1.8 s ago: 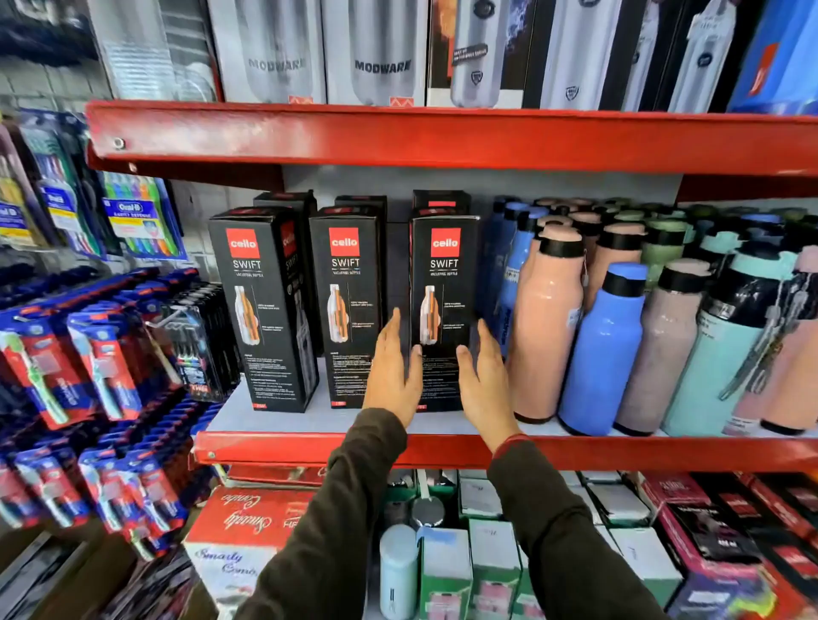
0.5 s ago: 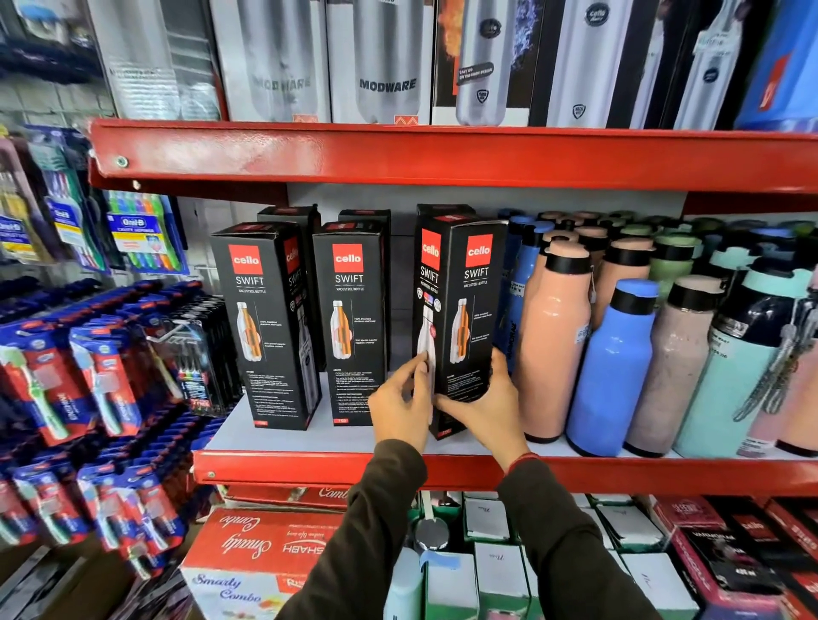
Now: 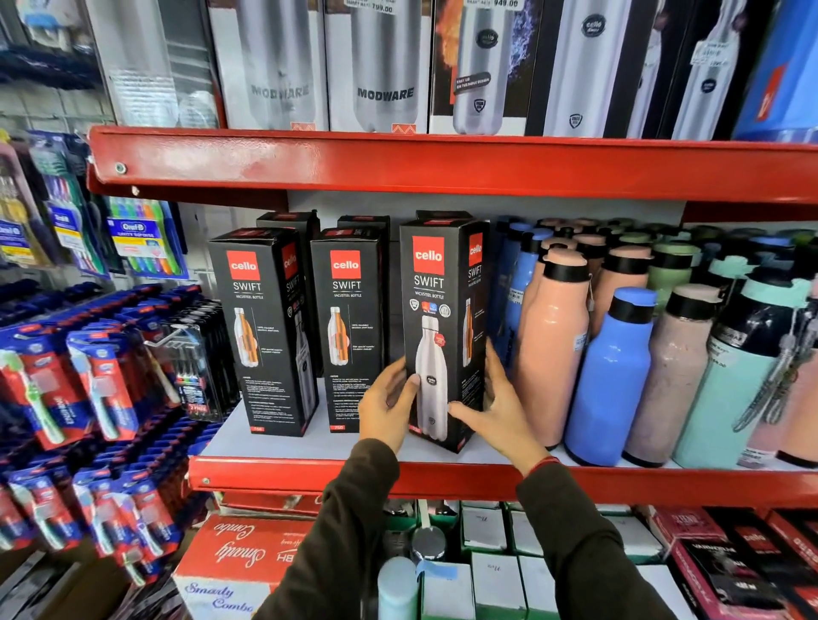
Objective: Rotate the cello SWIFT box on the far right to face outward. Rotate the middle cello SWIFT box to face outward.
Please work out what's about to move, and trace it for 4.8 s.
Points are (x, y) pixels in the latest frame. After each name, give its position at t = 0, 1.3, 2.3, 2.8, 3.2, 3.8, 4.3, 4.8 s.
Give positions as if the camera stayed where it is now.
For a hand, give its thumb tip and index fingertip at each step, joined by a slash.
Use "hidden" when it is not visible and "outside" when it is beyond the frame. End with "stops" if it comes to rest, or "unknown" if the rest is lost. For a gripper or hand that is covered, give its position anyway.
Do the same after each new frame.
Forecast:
black cello SWIFT bottle box: (350, 332) (350, 332) (357, 327) (366, 321) (358, 321) (349, 333) (354, 329) (355, 328)
left hand: (416, 380)/(406, 359) (417, 393)/(411, 368) (323, 377)/(323, 358) (322, 365)/(328, 347) (302, 371)/(328, 360) (317, 391)/(316, 367) (322, 391)/(319, 369) (325, 393)/(322, 368)
right hand: (447, 407)/(480, 341) (462, 398)/(471, 356) (376, 389)/(384, 361) (362, 398)/(386, 356) (329, 397)/(379, 353) (340, 399)/(389, 346) (364, 393)/(383, 343) (370, 396)/(386, 351)

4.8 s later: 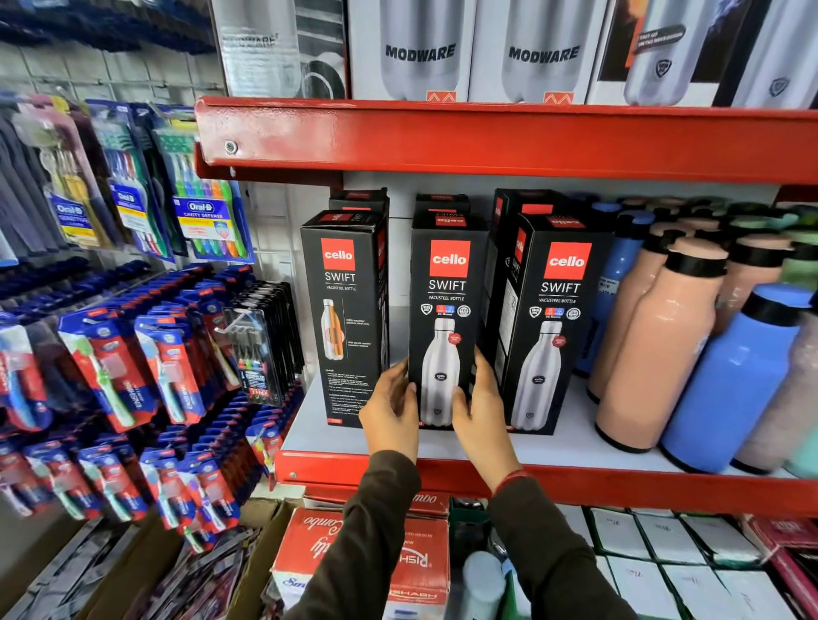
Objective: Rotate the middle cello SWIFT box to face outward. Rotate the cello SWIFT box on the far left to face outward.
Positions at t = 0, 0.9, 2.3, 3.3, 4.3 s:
black cello SWIFT bottle box: (346, 320) (351, 319) (338, 312) (349, 316) (337, 334)
left hand: (412, 389)/(410, 362) (325, 373)/(321, 350) (307, 362)/(310, 347) (317, 368)/(320, 354) (301, 401)/(303, 392)
right hand: (458, 392)/(473, 345) (371, 393)/(383, 355) (340, 389)/(381, 335) (362, 381)/(378, 347) (362, 407)/(371, 381)

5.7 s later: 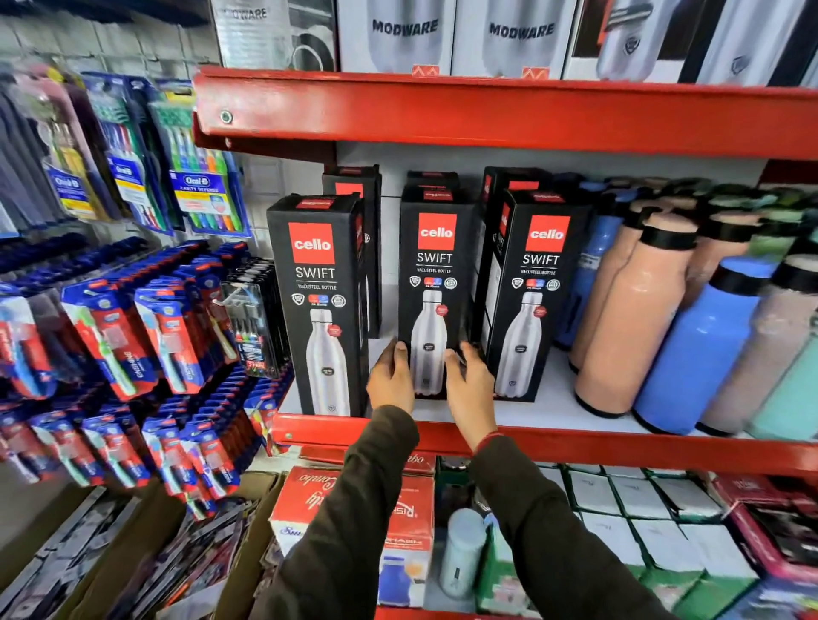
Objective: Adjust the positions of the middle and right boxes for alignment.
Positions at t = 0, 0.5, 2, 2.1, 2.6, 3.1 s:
black cello SWIFT bottle box: (530, 298) (530, 298) (526, 298) (527, 298) (533, 309) (541, 318)
black cello SWIFT bottle box: (433, 294) (432, 307) (420, 312) stops
left hand: (400, 347)/(401, 344) (395, 367)/(392, 361) (497, 355)/(494, 355) (496, 356)/(492, 355) (498, 372)/(492, 371) (503, 391)/(495, 384)
right hand: (450, 352)/(458, 340) (449, 374)/(450, 356) (540, 357)/(541, 345) (540, 357)/(541, 345) (551, 374)/(548, 360) (563, 393)/(556, 380)

